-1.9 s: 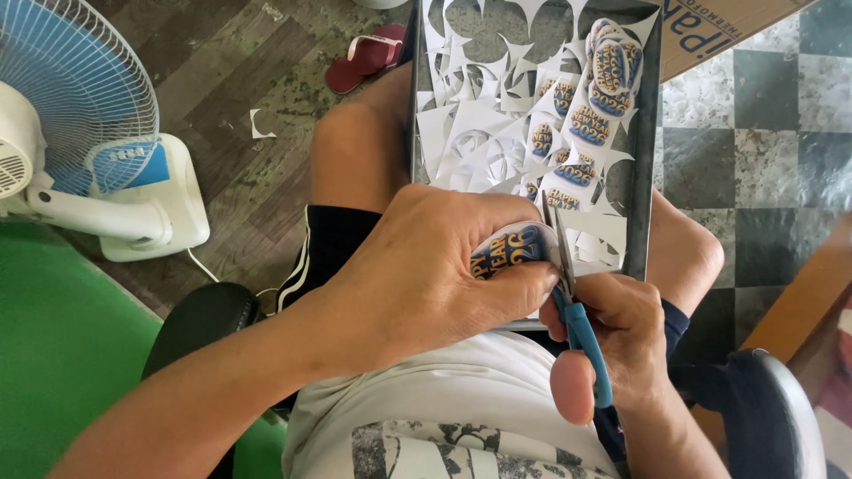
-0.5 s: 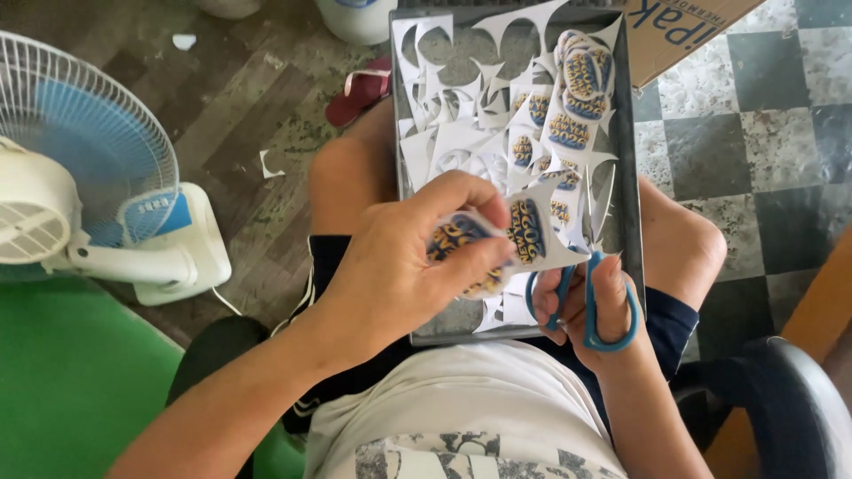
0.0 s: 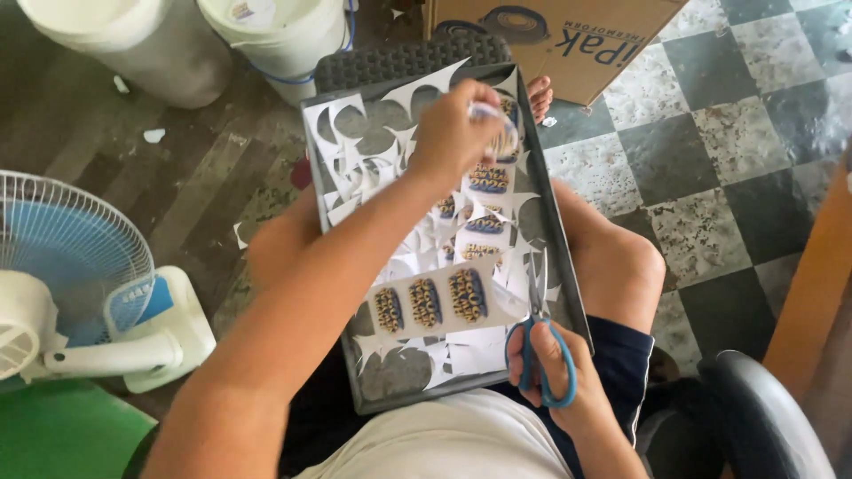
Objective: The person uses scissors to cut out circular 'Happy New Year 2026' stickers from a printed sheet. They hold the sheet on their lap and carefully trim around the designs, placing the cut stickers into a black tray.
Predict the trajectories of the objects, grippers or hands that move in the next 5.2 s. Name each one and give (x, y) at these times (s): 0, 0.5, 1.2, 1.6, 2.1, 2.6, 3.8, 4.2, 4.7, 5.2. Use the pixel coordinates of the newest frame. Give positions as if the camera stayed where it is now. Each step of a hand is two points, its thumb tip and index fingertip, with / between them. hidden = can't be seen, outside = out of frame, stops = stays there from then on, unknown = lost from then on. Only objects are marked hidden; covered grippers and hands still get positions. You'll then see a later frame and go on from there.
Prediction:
blue-handled scissors: (539, 323) (534, 320) (568, 314) (525, 281) (526, 302) (527, 298) (455, 415) (455, 419) (455, 426) (466, 423)
strip of three New Year stickers: (429, 301) (463, 281) (468, 264) (446, 294) (432, 359) (401, 397) (388, 409) (386, 413) (380, 426) (369, 438)
round cut-out New Year sticker: (495, 128) (507, 98) stops
left hand: (497, 119)/(497, 115) (465, 326)/(470, 244) (436, 279)/(437, 261) (427, 341)/(428, 300) (431, 335)/(435, 328) (460, 357)/(485, 408) (408, 365)/(417, 353) (407, 364)/(420, 351) (404, 375)/(421, 359) (398, 383)/(411, 379)
right hand: (539, 323)/(511, 355) (526, 318)/(510, 348) (554, 338)/(525, 322) (470, 281)/(467, 263) (464, 301)/(478, 217) (458, 315)/(488, 214) outside/(413, 394) (420, 478)/(409, 390) outside/(414, 399) outside/(465, 459)

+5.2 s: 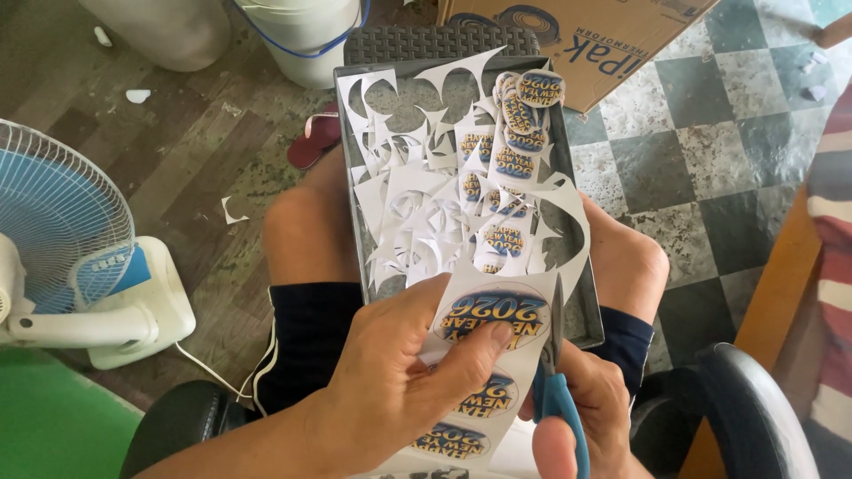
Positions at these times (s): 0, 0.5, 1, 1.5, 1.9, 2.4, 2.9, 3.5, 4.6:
blue-handled scissors: (554, 378) (563, 378) (563, 375) (551, 381) (548, 381) (547, 381) (544, 384) (545, 383) (534, 375)
strip of three New Year stickers: (479, 383) (476, 399) (467, 409) (453, 414) (454, 413) (445, 415) (434, 424) (427, 427) (410, 425)
left hand: (501, 333)/(505, 333) (505, 351)/(508, 345) (502, 354)/(493, 356) (500, 344)/(493, 353) (500, 343)/(496, 352) (493, 344)/(493, 357) (487, 352)/(484, 358) (484, 362)/(495, 357) (482, 337)/(422, 358)
right hand: (558, 427)/(534, 418) (573, 439)/(542, 387) (571, 441)/(512, 357) (560, 435)/(499, 366) (558, 433)/(503, 380) (565, 439)/(537, 404) (571, 447)/(548, 415) (564, 448)/(543, 403) (547, 442)/(514, 374)

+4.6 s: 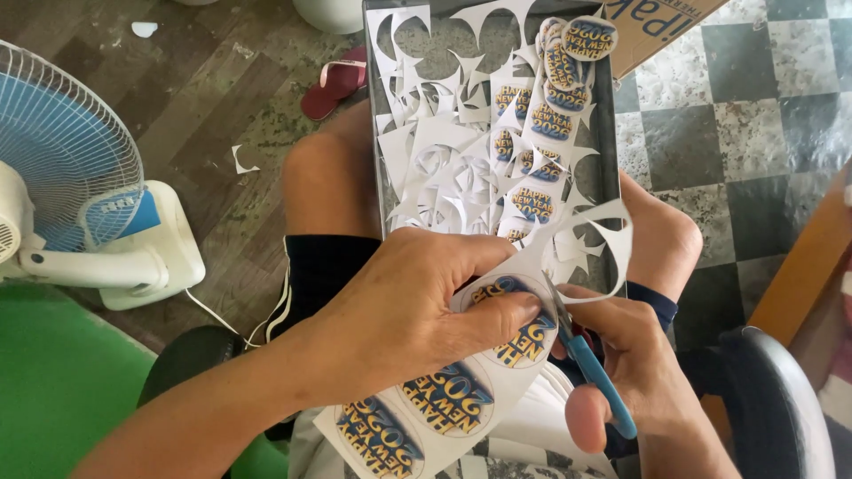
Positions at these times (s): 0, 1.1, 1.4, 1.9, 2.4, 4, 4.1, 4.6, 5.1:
blue-handled scissors: (575, 346) (575, 347) (576, 344) (598, 252) (610, 300) (607, 313) stops
strip of three New Year stickers: (446, 389) (434, 399) (431, 397) (482, 167) (425, 217) (416, 274) (419, 269) (422, 261) (432, 202)
left hand: (529, 301)/(462, 319) (521, 311)/(447, 324) (518, 310)/(446, 312) (531, 358)/(455, 364) (556, 296)/(560, 331) (529, 295)/(526, 283) (531, 295)/(521, 271) (529, 292)/(511, 259) (531, 287)/(545, 263)
right hand: (596, 416)/(546, 343) (597, 427)/(577, 364) (585, 418)/(590, 368) (650, 303)/(567, 300) (665, 380)/(557, 337) (628, 384)/(559, 323) (631, 390)/(569, 333) (644, 397)/(583, 347) (634, 391)/(579, 350)

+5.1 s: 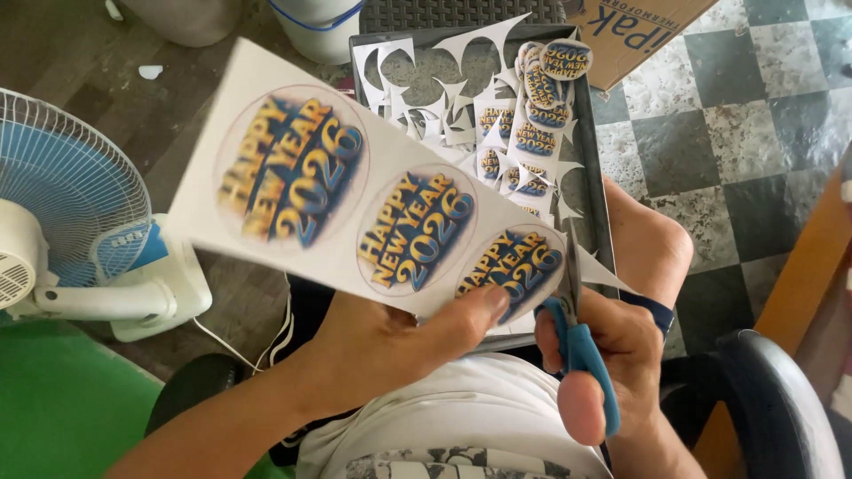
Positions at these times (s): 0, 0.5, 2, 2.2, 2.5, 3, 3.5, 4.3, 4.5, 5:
blue-handled scissors: (575, 326) (555, 319) (566, 261) (577, 277) (663, 234) (655, 256) (579, 328) (538, 328) stops
strip of three New Year stickers: (406, 229) (404, 244) (439, 219) (484, 269) (594, 182) (587, 198) (534, 148) (540, 166) (531, 168) (533, 173)
left hand: (501, 304)/(515, 281) (502, 295)/(483, 313) (492, 294)/(507, 250) (496, 346)/(533, 281) (450, 216)/(461, 224) (525, 303)/(529, 290) (490, 277)/(499, 247) (506, 290)/(509, 275) (509, 294)/(500, 290) (510, 296)/(501, 291)
right hand: (589, 400)/(555, 363) (560, 395)/(529, 346) (550, 275)/(526, 290) (524, 307)/(527, 277) (577, 247)/(629, 266) (570, 263)/(625, 229) (585, 386)/(531, 317) (544, 390)/(507, 340) (544, 387)/(505, 340) (546, 385)/(510, 347)

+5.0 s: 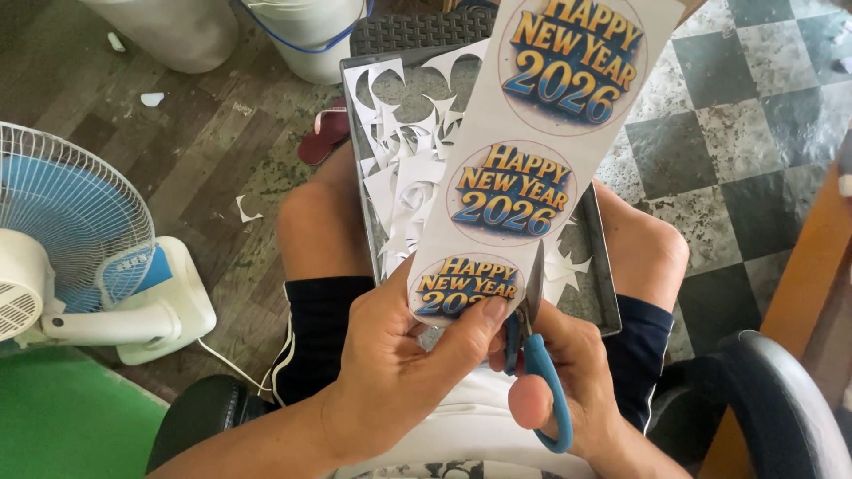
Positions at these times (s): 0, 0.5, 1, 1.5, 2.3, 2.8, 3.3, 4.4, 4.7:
blue-handled scissors: (531, 337) (534, 338) (525, 345) (528, 346) (532, 351) (527, 348) (530, 351) stops
strip of three New Year stickers: (513, 189) (521, 187) (506, 213) (510, 215) (523, 231) (528, 244) (534, 256) (549, 283) (552, 289)
left hand: (496, 310)/(488, 304) (496, 310)/(495, 315) (492, 310)/(473, 329) (490, 317)/(476, 334) (483, 318)/(474, 333) (485, 315)/(490, 322) (481, 324)/(488, 334) (473, 310)/(458, 327) (475, 310)/(456, 330)
right hand: (534, 396)/(504, 358) (536, 403)/(520, 372) (523, 414)/(501, 343) (530, 416)/(514, 360) (537, 422)/(539, 378) (534, 415)/(519, 357) (541, 426)/(536, 374) (551, 418)/(540, 382) (544, 425)/(546, 386)

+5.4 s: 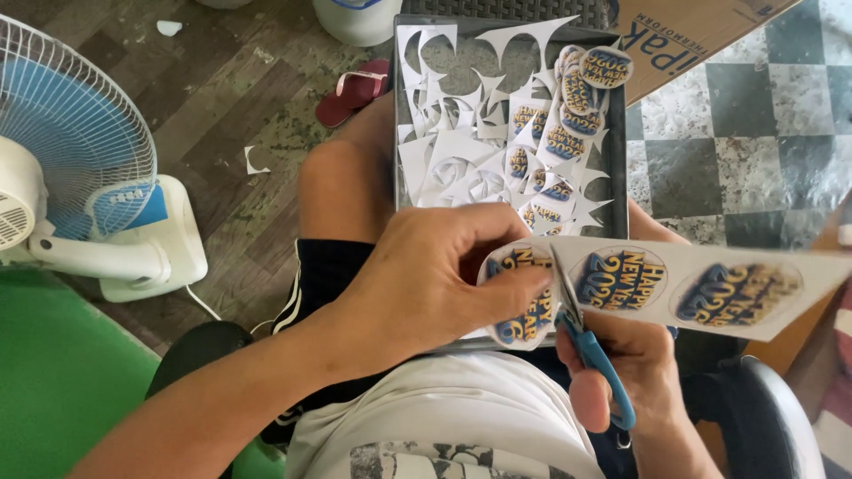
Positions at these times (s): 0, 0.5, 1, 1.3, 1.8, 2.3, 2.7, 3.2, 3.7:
blue-handled scissors: (580, 333) (568, 334) (564, 331) (565, 328) (564, 331) (556, 322) (557, 322) (553, 327) (556, 332)
strip of three New Year stickers: (626, 282) (618, 273) (603, 282) (599, 284) (598, 285) (579, 274) (575, 282) (566, 285) (562, 290)
left hand: (540, 280)/(509, 288) (545, 272)/(515, 288) (535, 293)/(522, 308) (530, 293)/(511, 307) (546, 284)/(526, 308) (535, 282)/(522, 303) (529, 288)/(515, 312) (518, 288)/(478, 305) (513, 289)/(474, 307)
right hand: (599, 392)/(572, 369) (589, 385)/(549, 371) (580, 392)/(545, 363) (580, 393)/(555, 367) (587, 392)/(539, 362) (575, 383)/(544, 345) (579, 392)/(551, 357) (569, 400)/(556, 361) (562, 397)/(563, 362)

